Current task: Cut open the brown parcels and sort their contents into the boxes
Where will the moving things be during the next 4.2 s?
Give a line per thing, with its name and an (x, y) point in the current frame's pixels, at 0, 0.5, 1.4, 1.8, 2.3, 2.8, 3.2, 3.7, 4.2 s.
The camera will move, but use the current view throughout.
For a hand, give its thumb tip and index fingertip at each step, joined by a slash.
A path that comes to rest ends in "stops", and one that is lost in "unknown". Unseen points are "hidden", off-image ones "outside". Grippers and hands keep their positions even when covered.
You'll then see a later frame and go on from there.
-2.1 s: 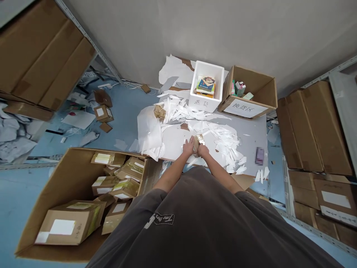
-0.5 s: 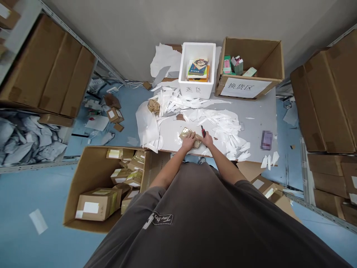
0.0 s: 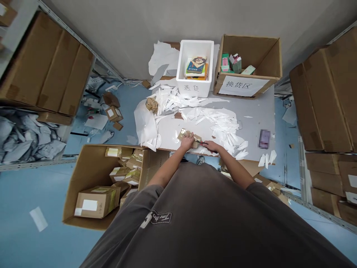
red and black utility knife: (205, 144) (205, 144) (204, 144) (220, 138) (205, 138) (202, 128) (201, 133) (198, 140) (199, 143)
left hand: (192, 147)/(195, 139) (193, 144)/(195, 136) (195, 142)/(194, 133) (192, 141)/(194, 133) (190, 138)/(189, 131) (187, 144)/(193, 139) (187, 141)/(190, 137) (187, 145)/(189, 137) (186, 145)/(188, 137)

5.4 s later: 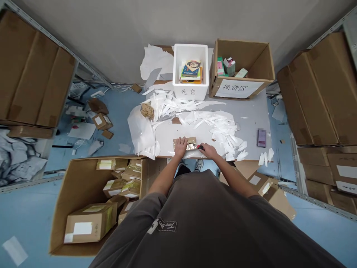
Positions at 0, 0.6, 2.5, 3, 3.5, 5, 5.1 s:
small brown cardboard parcel: (186, 144) (187, 144) (180, 134) (179, 134) (180, 135) (179, 138) (179, 139)
red and black utility knife: (200, 147) (215, 142) (193, 142) hidden hidden (192, 131) (192, 132)
left hand: (189, 145)/(188, 138) (189, 145)/(189, 140) (177, 136)/(171, 130) (183, 140)/(177, 128) (182, 140)/(178, 129) (182, 142)/(185, 138) (182, 142)/(185, 138)
right hand: (200, 150)/(200, 147) (213, 145)/(215, 143) (190, 142)/(187, 138) (179, 130)/(180, 130) (178, 138)/(180, 133) (186, 136)/(192, 132) (186, 135)/(192, 132)

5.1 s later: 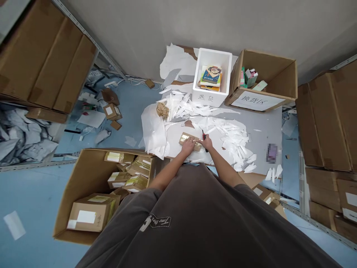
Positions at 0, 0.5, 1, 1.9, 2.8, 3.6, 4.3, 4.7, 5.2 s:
red and black utility knife: (204, 137) (208, 150) (208, 155) (207, 151) hidden (208, 146) (209, 153) (207, 156) (209, 161)
left hand: (193, 146)/(196, 142) (192, 148)/(196, 143) (192, 149)/(196, 139) (195, 145)/(194, 137) (194, 144)/(192, 138) (194, 149)/(197, 149) (194, 155)/(197, 146) (192, 156)/(197, 147) (195, 154)/(197, 146)
right hand: (198, 140)/(204, 138) (204, 148)/(205, 150) (201, 151)/(205, 153) (206, 152)/(206, 150) unknown

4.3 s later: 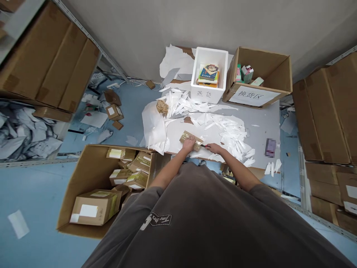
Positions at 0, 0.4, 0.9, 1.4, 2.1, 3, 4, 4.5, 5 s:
red and black utility knife: (207, 147) (205, 149) (207, 154) (208, 150) (206, 148) (218, 145) stops
left hand: (192, 149)/(195, 141) (191, 150)/(195, 141) (193, 148)/(196, 141) (196, 143)/(193, 135) (197, 143)/(196, 137) (194, 141)/(190, 136) (182, 142)/(184, 139) (184, 145)/(185, 146) (186, 150)/(185, 148)
right hand: (203, 147)/(205, 150) (201, 149)/(204, 151) (200, 151)/(205, 154) (207, 149)/(205, 151) (204, 149)/(204, 147) (222, 141)/(219, 142) (192, 140)/(195, 135) (190, 141)/(195, 136) (194, 143)/(197, 141)

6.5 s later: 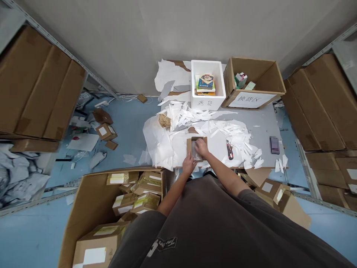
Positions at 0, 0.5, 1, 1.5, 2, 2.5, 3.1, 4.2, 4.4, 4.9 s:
small brown cardboard parcel: (196, 149) (197, 149) (190, 146) (184, 144) stops
translucent white wrapping sheet: (195, 151) (196, 155) (193, 148) (211, 148) (213, 146) (209, 149) (206, 149) stops
small pink illustrated box: hidden hidden hidden hidden hidden (214, 150) (213, 149) (223, 138) (231, 130) (240, 124)
right hand: (196, 146)/(194, 140) (192, 152)/(192, 146) (196, 144)/(194, 140) (215, 145)/(216, 141) (217, 151)/(221, 146) (224, 151)/(224, 152) (217, 150)/(216, 148) (232, 144)/(227, 134) (240, 140)/(235, 127) (240, 135)/(242, 119)

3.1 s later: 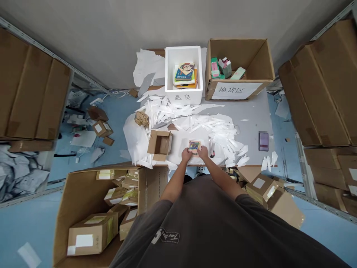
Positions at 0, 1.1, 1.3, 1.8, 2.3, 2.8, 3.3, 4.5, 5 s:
small pink illustrated box: (194, 147) (192, 140) (194, 133) (197, 127) (191, 132) (187, 132) (182, 132) (179, 89) (169, 81)
left hand: (194, 151)/(191, 149) (185, 146)/(185, 137) (183, 142)/(184, 129) (200, 144)/(198, 127) (183, 140)/(181, 129) (187, 142)/(184, 131) (179, 140)/(176, 129) (173, 97)/(171, 87) (172, 106)/(169, 101)
right hand: (197, 149)/(198, 146) (197, 148)/(196, 135) (199, 145)/(199, 129) (196, 140)/(202, 122) (199, 138)/(204, 129) (193, 141)/(197, 134) (185, 143)/(190, 133) (187, 95)/(188, 90) (199, 101)/(204, 97)

